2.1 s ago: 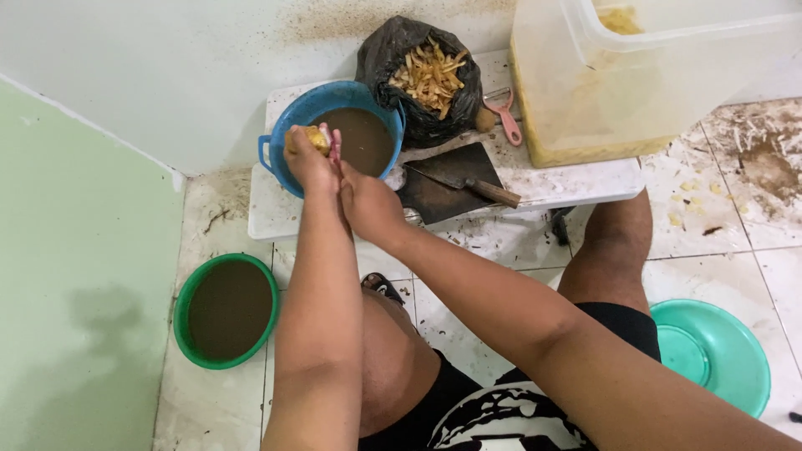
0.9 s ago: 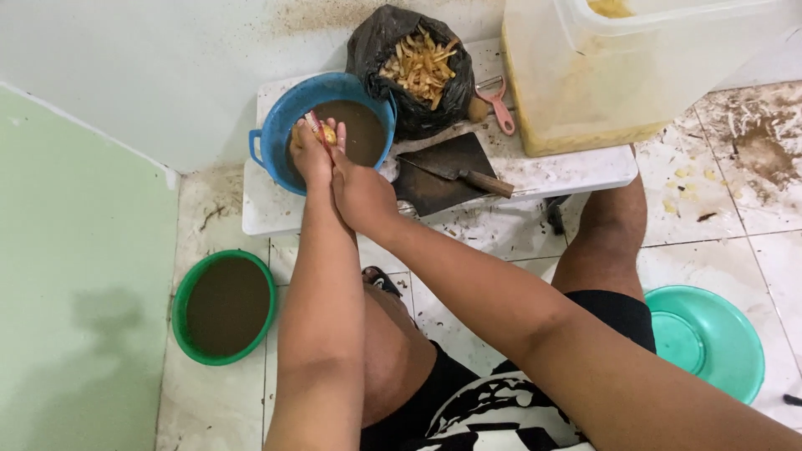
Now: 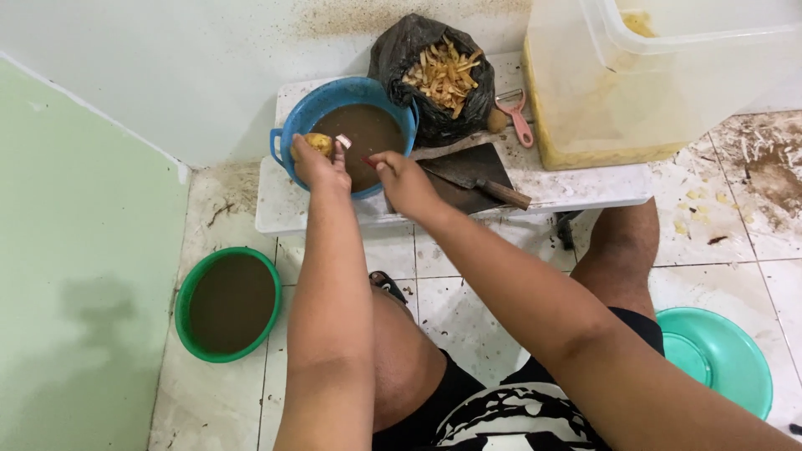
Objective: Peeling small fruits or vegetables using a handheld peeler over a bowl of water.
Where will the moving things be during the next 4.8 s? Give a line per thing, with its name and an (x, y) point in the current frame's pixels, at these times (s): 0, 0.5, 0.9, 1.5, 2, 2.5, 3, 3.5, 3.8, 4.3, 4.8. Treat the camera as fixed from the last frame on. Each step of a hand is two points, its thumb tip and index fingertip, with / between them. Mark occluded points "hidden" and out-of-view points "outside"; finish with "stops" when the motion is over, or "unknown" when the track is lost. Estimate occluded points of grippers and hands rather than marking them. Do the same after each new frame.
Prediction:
yellow potato: (318, 145) (315, 141) (335, 131) (327, 129) (335, 124) (338, 124) (330, 132) (328, 129) (324, 129) (324, 126) (319, 133)
pink toothbrush: (363, 155) (344, 158) (335, 132) (324, 127) (327, 125) (333, 126) (346, 168) (335, 126) (356, 176) (354, 153) (347, 159)
left hand: (295, 132)/(307, 147) (303, 124)/(302, 142) (307, 116)/(323, 119) (302, 121)/(322, 123) (311, 115)/(323, 116) (321, 122)/(332, 120) (309, 122)/(318, 126) (315, 128)/(328, 125) (301, 127)/(320, 133) (304, 111)/(326, 123) (301, 120)/(326, 129)
right hand: (380, 163)/(370, 158) (356, 189)/(348, 173) (352, 169)/(343, 153) (345, 159)/(338, 153) (351, 162)/(339, 144) (355, 157)/(346, 145) (363, 199)/(353, 175) (353, 158)/(346, 145) (380, 207)/(370, 185) (378, 186)/(366, 161) (363, 197)/(357, 177)

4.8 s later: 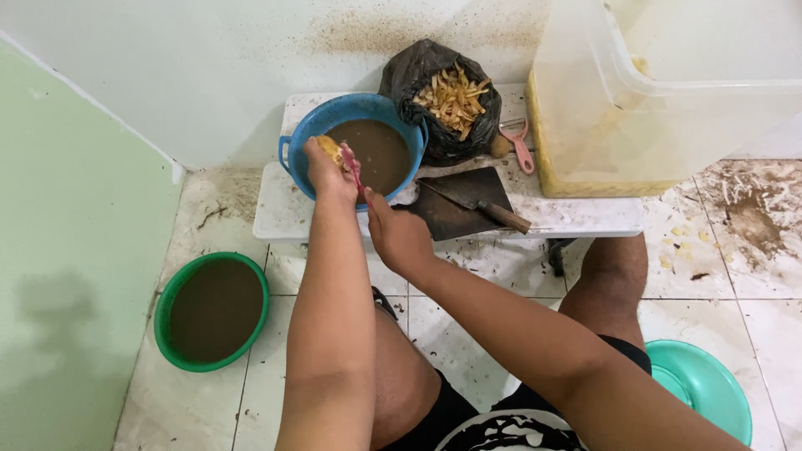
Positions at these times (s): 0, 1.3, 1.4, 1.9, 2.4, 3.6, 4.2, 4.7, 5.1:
yellow potato: (328, 149) (329, 157) (327, 152) (334, 148) (350, 151) (347, 146) (356, 156) (354, 152) (349, 150)
pink toothbrush: (357, 177) (380, 175) (368, 166) (347, 182) (352, 168) (359, 146) (378, 172) (368, 167) (360, 173)
left hand: (312, 135)/(335, 146) (311, 129)/(315, 146) (312, 131)/(322, 145) (321, 140)/(349, 149) (334, 139)/(345, 145) (348, 132)/(364, 148) (343, 137)/(348, 143) (345, 137)/(357, 143) (334, 137)/(342, 140)
right hand: (370, 215)/(365, 195) (386, 179)/(382, 177) (383, 182)/(376, 174) (362, 212)/(358, 197) (368, 209)/(363, 188) (375, 175)/(372, 172) (382, 212)/(381, 210) (380, 209)/(373, 191) (376, 213)/(370, 191)

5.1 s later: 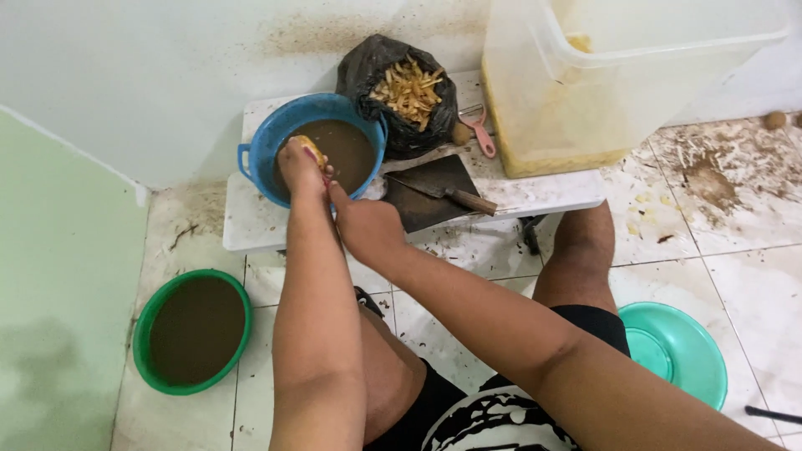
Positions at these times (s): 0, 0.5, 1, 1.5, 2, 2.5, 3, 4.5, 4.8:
yellow potato: (312, 152) (311, 151) (293, 150) (283, 152) (300, 153) (310, 151) (294, 156) (307, 157) (310, 157)
pink toothbrush: (321, 172) (321, 168) (336, 172) (337, 155) (307, 144) (301, 137) (316, 197) (334, 198) (338, 201)
left hand: (295, 140)/(305, 142) (292, 144)/(302, 149) (271, 136)/(282, 145) (259, 137)/(272, 148) (281, 134)/(290, 144) (297, 131)/(312, 144) (278, 136)/(283, 142) (293, 135)/(293, 144) (298, 131)/(296, 144)
right hand: (342, 210)/(334, 189) (349, 211)/(338, 188) (356, 202)/(351, 181) (348, 169)/(345, 163) (322, 179)/(320, 175) (317, 181)/(319, 172) (350, 195)/(343, 193) (575, 175)/(613, 169) (569, 164)/(600, 163)

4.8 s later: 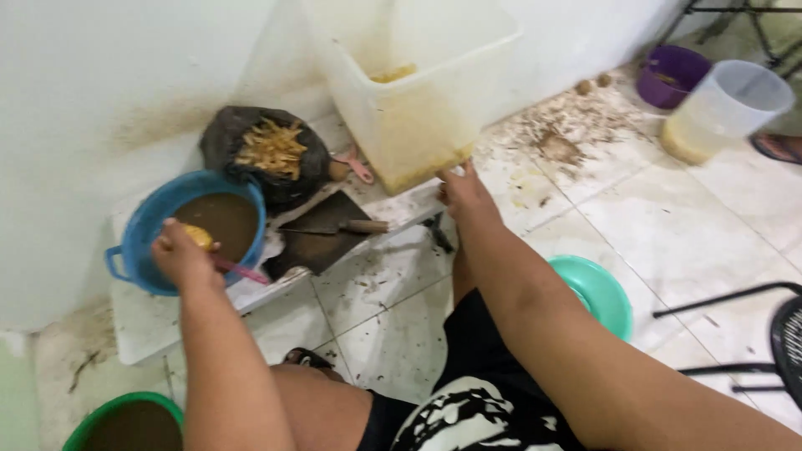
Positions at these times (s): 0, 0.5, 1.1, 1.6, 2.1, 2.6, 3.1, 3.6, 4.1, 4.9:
yellow potato: (193, 237) (194, 235) (206, 232) (172, 247) (176, 252) (196, 236) (187, 234) (197, 233) (198, 239) (189, 236)
pink toothbrush: (238, 269) (238, 266) (244, 264) (227, 237) (210, 235) (190, 232) (187, 231) (186, 236) (193, 232) (177, 232)
left hand: (169, 217)/(174, 229) (167, 215)/(170, 227) (182, 215)/(188, 223) (160, 243)/(153, 245) (160, 233)/(163, 241) (173, 225)/(199, 230) (171, 229)/(198, 232) (174, 234)/(196, 228) (168, 237)/(187, 235) (170, 234)/(186, 232)
right hand: (434, 167)/(460, 159) (442, 186)/(447, 178) (257, 280)/(234, 237) (251, 254)/(235, 241) (252, 257)/(252, 266) (206, 252)/(212, 248) (194, 257)/(191, 247) (199, 261)/(204, 264) (196, 269)/(190, 252) (191, 269)/(187, 257)

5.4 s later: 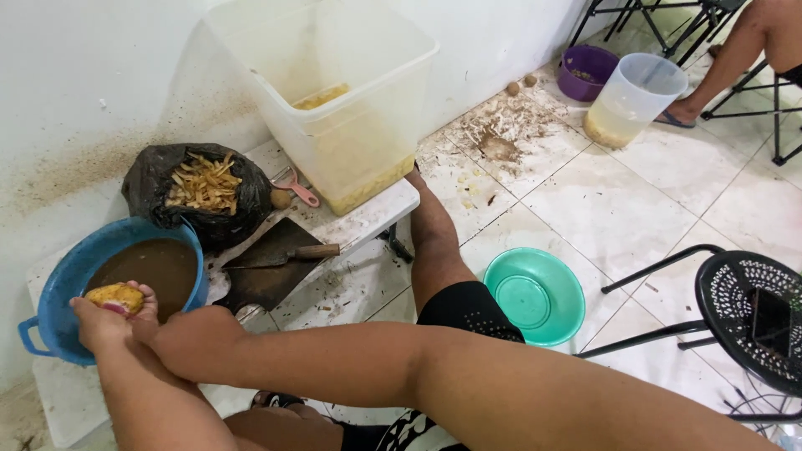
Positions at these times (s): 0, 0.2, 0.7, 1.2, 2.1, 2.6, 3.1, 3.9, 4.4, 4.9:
yellow potato: (115, 297) (103, 300) (118, 291) (128, 292) (125, 289) (128, 291) (133, 284) (139, 285) (110, 298) (99, 308)
pink toothbrush: (124, 313) (134, 322) (94, 294) (108, 300) (117, 295) (115, 299) (120, 292) (122, 292) (150, 317) (155, 310)
left hand: (74, 299)/(114, 291) (58, 310)/(102, 291) (81, 295)/(116, 287) (106, 293)/(114, 283) (94, 290)/(123, 282) (105, 278)/(131, 275) (111, 272)/(137, 268) (103, 287)/(134, 281) (75, 305)/(113, 284) (51, 312)/(98, 298)
right hand: (158, 347)/(147, 329) (167, 357)/(167, 348) (104, 323)/(106, 320) (145, 326)/(136, 315) (142, 332)/(152, 336) (147, 332)/(140, 322) (139, 324)/(148, 328) (137, 312)/(143, 316) (204, 339)/(184, 333) (202, 300)/(202, 313)

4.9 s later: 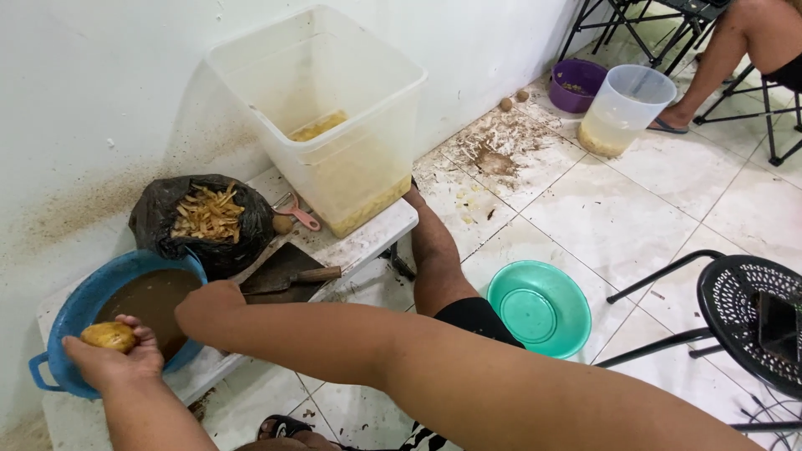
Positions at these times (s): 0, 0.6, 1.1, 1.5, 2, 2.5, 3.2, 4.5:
yellow potato: (108, 337) (107, 335) (134, 326) (133, 308) (138, 316) (121, 318) (142, 311) (128, 311)
pink toothbrush: (163, 336) (169, 329) (135, 317) (122, 312) (129, 321) (107, 317) (123, 310) (94, 312)
left hand: (62, 343)/(107, 327) (68, 331)/(101, 334) (95, 318)/(132, 316) (97, 312)/(138, 309) (111, 322)/(142, 315) (92, 326)/(99, 341) (107, 310)/(128, 338) (99, 320)/(115, 318)
right hand: (208, 325)/(208, 338) (182, 320)/(182, 329) (156, 333)/(155, 325) (146, 329)/(157, 331) (165, 348)/(160, 343) (102, 351)/(115, 340) (113, 340)/(123, 326) (114, 330)/(135, 341)

